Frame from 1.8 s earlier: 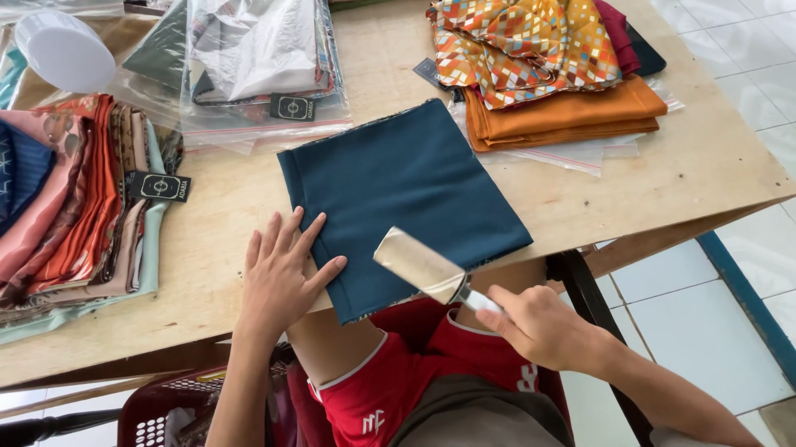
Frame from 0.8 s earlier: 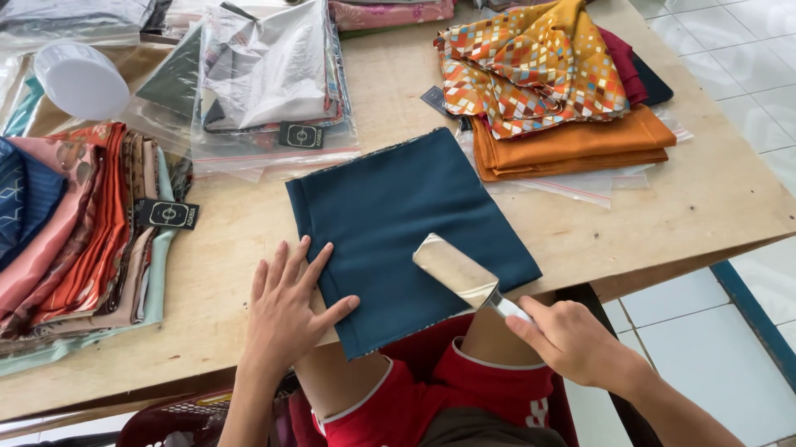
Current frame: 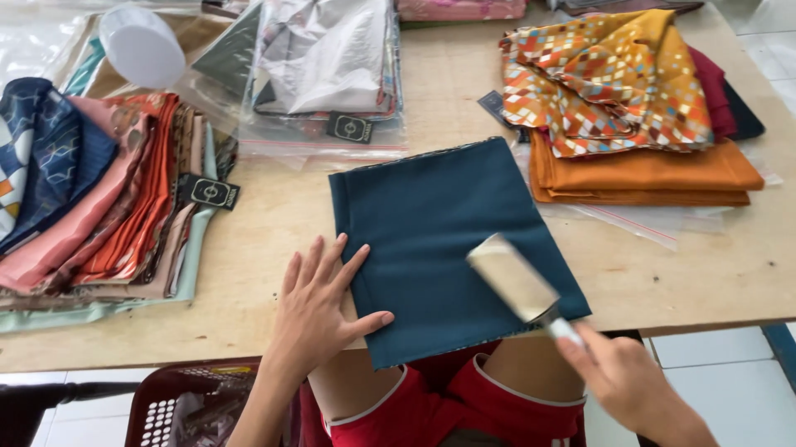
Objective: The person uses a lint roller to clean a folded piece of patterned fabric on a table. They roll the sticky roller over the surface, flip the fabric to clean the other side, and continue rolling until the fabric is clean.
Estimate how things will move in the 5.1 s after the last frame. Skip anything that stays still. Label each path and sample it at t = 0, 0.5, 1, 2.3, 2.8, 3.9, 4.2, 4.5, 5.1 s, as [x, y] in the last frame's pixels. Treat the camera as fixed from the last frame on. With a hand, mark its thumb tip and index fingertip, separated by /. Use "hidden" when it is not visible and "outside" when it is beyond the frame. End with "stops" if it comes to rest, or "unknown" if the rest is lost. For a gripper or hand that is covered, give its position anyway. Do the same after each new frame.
lint roller with white handle: [522, 288] [501, 302] [567, 257] [400, 293] [387, 303] [381, 119] [400, 125] [414, 164] [421, 156]
left hand: [390, 316]/[366, 246] [399, 348]/[387, 258] [398, 353]/[389, 264] [375, 184]/[346, 194] [350, 170]/[331, 185] [323, 160]/[315, 158] [349, 175]/[340, 175] [342, 175]/[332, 177] [347, 174]/[335, 181]
right hand: [567, 343]/[571, 354] [546, 356]/[539, 357] [594, 319]/[614, 339] [457, 292]/[450, 272] [423, 262]/[420, 252] [421, 133]/[418, 113] [439, 139]/[440, 120] [453, 163]/[450, 143] [460, 159]/[458, 140]

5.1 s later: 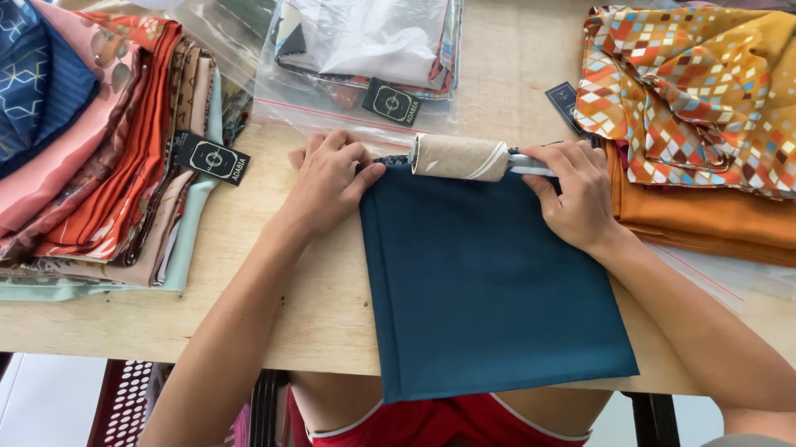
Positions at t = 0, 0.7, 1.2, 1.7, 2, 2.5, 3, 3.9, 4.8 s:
lint roller with white handle: [474, 159] [492, 137] [494, 134] [481, 154] [486, 146] [474, 170] [481, 159] [497, 132] [484, 155]
left hand: [382, 166]/[366, 171] [371, 166]/[356, 160] [387, 184]/[371, 163] [362, 171]/[362, 158] [357, 164]/[358, 152] [391, 179]/[371, 167] [393, 180]/[371, 164] [377, 172]/[365, 160] [381, 166]/[364, 159]
right hand: [521, 171]/[523, 148] [539, 158]/[543, 136] [543, 157]/[545, 136] [531, 166]/[533, 145] [535, 163]/[539, 140] [526, 175]/[527, 155] [534, 170]/[535, 148] [544, 158]/[548, 138] [534, 169]/[538, 148]

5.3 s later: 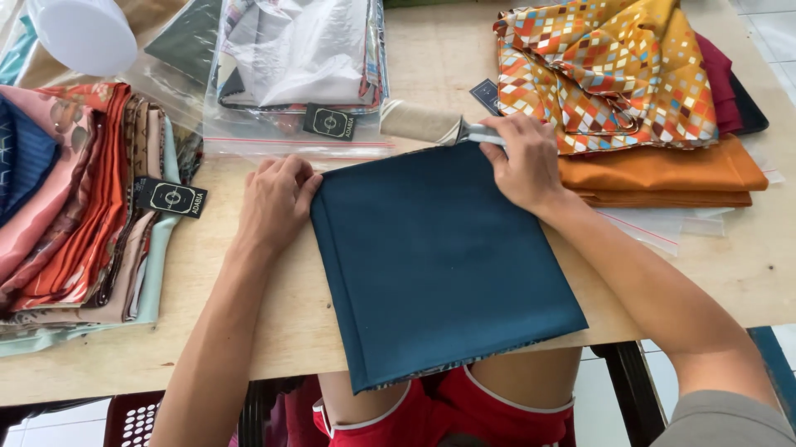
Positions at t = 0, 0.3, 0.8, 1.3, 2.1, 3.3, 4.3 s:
lint roller with white handle: [434, 125] [480, 117] [506, 120] [500, 115] [431, 146] [419, 396] [403, 278]
left hand: [322, 176]/[307, 178] [322, 176]/[307, 178] [321, 176]/[312, 175] [315, 168]/[308, 170] [309, 167]/[301, 166] [322, 181]/[289, 160] [331, 187]/[292, 159]
right hand: [479, 143]/[481, 122] [526, 127]/[527, 104] [544, 131]/[543, 109] [544, 124]/[543, 104] [480, 155]/[480, 137] [475, 358]/[457, 350] [452, 271]/[445, 255]

